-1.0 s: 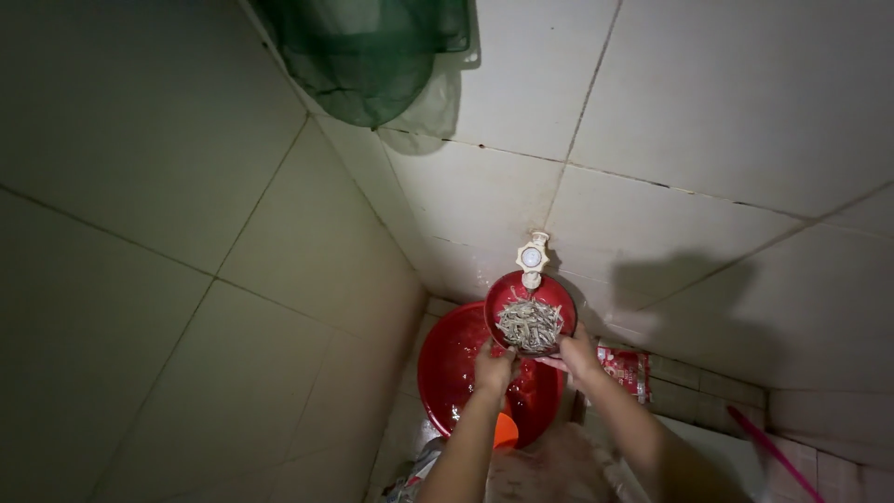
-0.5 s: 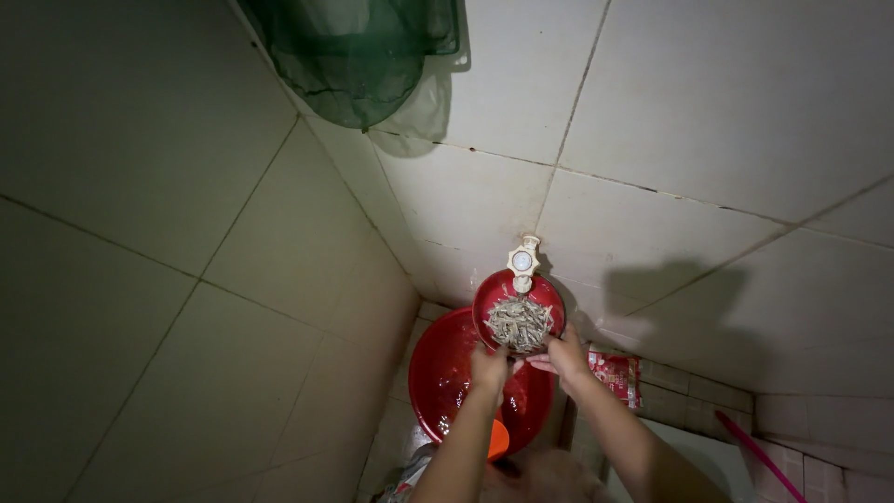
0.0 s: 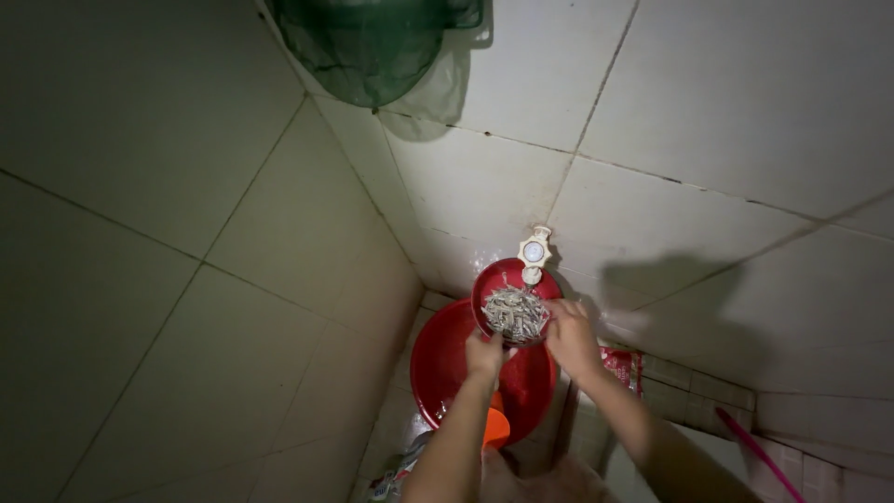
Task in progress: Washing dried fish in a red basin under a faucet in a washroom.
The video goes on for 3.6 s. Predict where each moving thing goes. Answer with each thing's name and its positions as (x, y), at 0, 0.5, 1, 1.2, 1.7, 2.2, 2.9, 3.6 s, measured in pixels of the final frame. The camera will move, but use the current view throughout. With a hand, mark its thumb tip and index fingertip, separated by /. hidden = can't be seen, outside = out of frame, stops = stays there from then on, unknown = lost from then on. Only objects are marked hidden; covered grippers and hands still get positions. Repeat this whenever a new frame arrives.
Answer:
right hand: (556, 321)/(545, 302) (527, 332)/(511, 324) (550, 312)/(536, 303) (565, 314)/(556, 296) (548, 318)/(548, 314) (555, 322)/(549, 316) (558, 320)/(552, 316) (560, 317)/(566, 315)

